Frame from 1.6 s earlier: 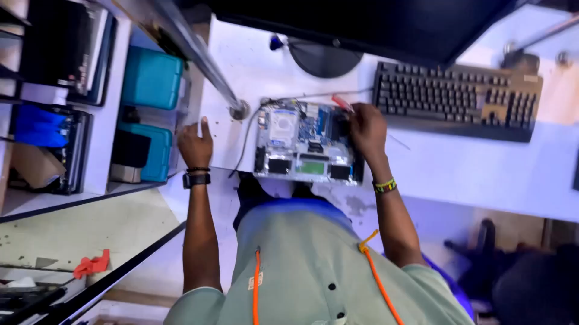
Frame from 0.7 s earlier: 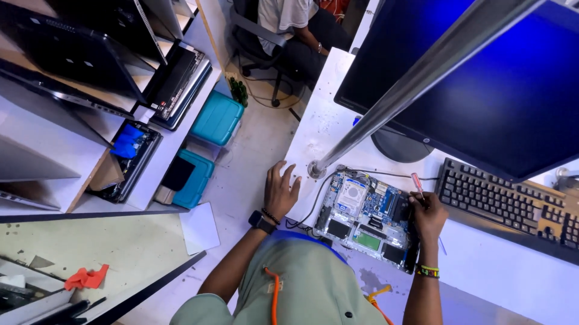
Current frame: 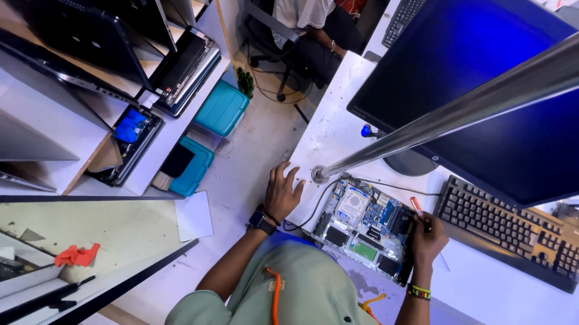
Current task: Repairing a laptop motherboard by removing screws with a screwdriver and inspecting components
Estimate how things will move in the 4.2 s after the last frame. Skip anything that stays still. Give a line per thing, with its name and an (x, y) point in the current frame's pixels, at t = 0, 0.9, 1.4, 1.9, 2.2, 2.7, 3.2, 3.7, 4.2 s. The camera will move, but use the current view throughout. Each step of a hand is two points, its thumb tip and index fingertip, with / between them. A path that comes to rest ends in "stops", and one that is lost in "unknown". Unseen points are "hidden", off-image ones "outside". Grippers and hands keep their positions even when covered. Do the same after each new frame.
red-handled screwdriver: (422, 217) (410, 217) (416, 219) (394, 196) (372, 176) (354, 163) (355, 166) (361, 168) (361, 168)
left hand: (304, 180)/(298, 168) (300, 182)/(297, 170) (340, 214)/(348, 209) (366, 225)/(368, 207) (373, 229)/(374, 203) (368, 225)/(375, 204) (367, 224)/(374, 202) (364, 223)/(373, 204) (358, 226)/(368, 215)
right hand: (417, 217)/(422, 214) (418, 226)/(413, 216) (414, 219)/(420, 213) (399, 210)/(398, 196) (375, 186)/(372, 175) (362, 168)/(356, 162) (361, 170)/(355, 163) (399, 209)/(402, 199) (418, 233)/(423, 227)

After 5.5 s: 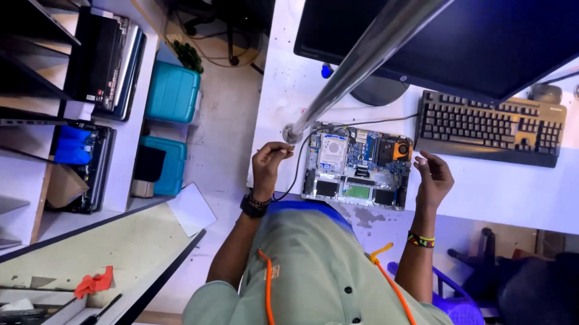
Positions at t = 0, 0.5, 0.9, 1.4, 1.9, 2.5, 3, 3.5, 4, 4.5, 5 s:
thin black cable: (333, 125) (333, 125) (333, 125) (349, 125) (334, 127) (338, 130) (331, 127) stops
left hand: (286, 150)/(288, 146) (291, 122)/(300, 118) (256, 162)/(260, 168) (312, 152)/(313, 147) (308, 139)/(310, 137) (307, 134)/(310, 135) (309, 133)/(313, 130) (302, 144)/(308, 140) (294, 154)/(299, 149) (284, 160)/(289, 155) (281, 161)/(286, 157)
right hand: (420, 159)/(427, 155) (410, 157)/(421, 149) (406, 163)/(419, 157) (372, 121)/(373, 115) (351, 120)/(349, 118) (357, 129)/(354, 125) (366, 121)/(366, 114) (394, 91)/(397, 91) (400, 83)/(409, 83) (406, 82)/(411, 84) (405, 88)/(410, 90)

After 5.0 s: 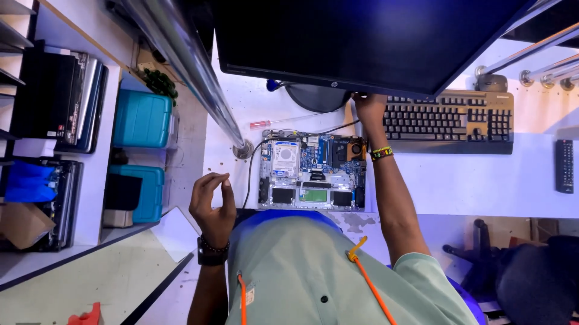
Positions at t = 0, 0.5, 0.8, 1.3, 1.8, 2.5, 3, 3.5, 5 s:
left hand: (224, 180)/(228, 175) (228, 175)/(232, 172) (225, 174)/(228, 167) (223, 169)/(224, 160) (227, 167)/(229, 156) (218, 154)/(211, 136) (217, 148)/(218, 139) (182, 80)/(180, 83) (250, 158)/(245, 139)
right hand: (359, 93)/(364, 94) (352, 94)/(358, 97) (347, 90)/(349, 97) (355, 112)/(352, 112) (326, 138)/(325, 141) (303, 153)/(297, 161) (330, 158)/(327, 167) (335, 152)/(332, 159) (331, 188)/(323, 197)

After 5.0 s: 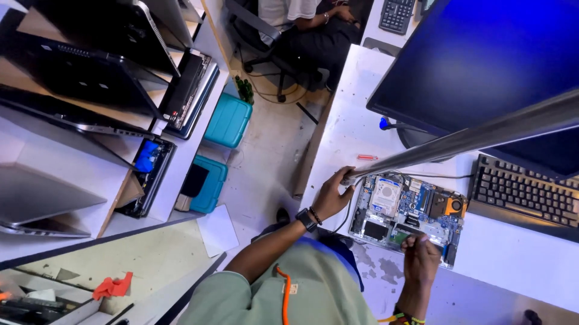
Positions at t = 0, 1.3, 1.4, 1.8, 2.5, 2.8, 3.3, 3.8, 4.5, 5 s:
left hand: (353, 187)/(352, 167) (365, 181)/(356, 164) (368, 188)/(356, 169) (361, 183)/(357, 161) (356, 182)/(364, 164) (350, 181)/(359, 163) (357, 191)/(359, 164) (351, 195)/(351, 166) (328, 149)/(344, 109) (351, 201)/(349, 163)
right hand: (424, 236)/(412, 242) (431, 221)/(425, 220) (434, 220)/(429, 215) (411, 216)/(411, 212) (383, 200)/(388, 193) (387, 195)/(392, 188) (418, 215)/(418, 211) (402, 210)/(404, 210) (415, 223)/(407, 221) (400, 219)/(393, 220)

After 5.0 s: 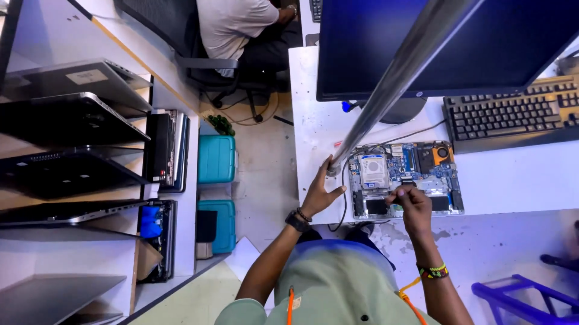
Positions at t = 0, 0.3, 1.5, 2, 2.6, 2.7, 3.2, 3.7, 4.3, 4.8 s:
thin black cable: (371, 146) (371, 146) (371, 146) (371, 146) (371, 146) (371, 146) (371, 146) (371, 146) (371, 146) (351, 153)
left hand: (346, 189)/(331, 155) (346, 189)/(329, 158) (358, 191)/(358, 181) (370, 187)/(370, 175) (362, 186)/(361, 174) (354, 182)/(354, 172) (332, 179)/(332, 168) (330, 186)/(334, 176) (334, 190)/(340, 180) (340, 189)/(345, 183)
right hand: (399, 188)/(393, 191) (404, 188)/(399, 192) (466, 163)/(471, 161) (462, 162)/(462, 163) (460, 163)/(456, 159) (462, 162)/(460, 158) (466, 160)/(470, 158) (463, 157)/(465, 156) (454, 160)/(457, 158) (461, 158)/(463, 156)

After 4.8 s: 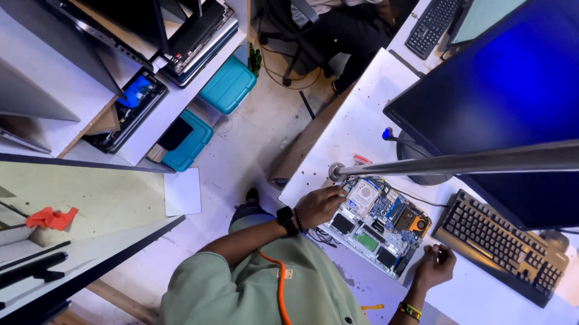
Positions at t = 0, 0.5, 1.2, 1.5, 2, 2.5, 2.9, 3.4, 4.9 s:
thin black cable: (371, 180) (373, 201) (410, 229) (410, 229) (410, 229) (410, 229) (400, 208) (385, 186) (376, 181)
left hand: (337, 201)/(346, 200) (349, 197)/(354, 191) (350, 187)/(361, 179) (385, 152)/(401, 114) (375, 230)/(399, 221) (350, 216)/(360, 203) (352, 202)/(361, 193) (348, 186)/(355, 178) (342, 211)/(344, 206)
right hand: (438, 246)/(441, 246) (430, 241)/(432, 238) (433, 247)/(435, 244) (433, 248)/(434, 243) (434, 246)/(434, 245) (429, 236)/(433, 233) (428, 235)/(431, 234) (432, 236)/(432, 236) (437, 261)/(431, 262)

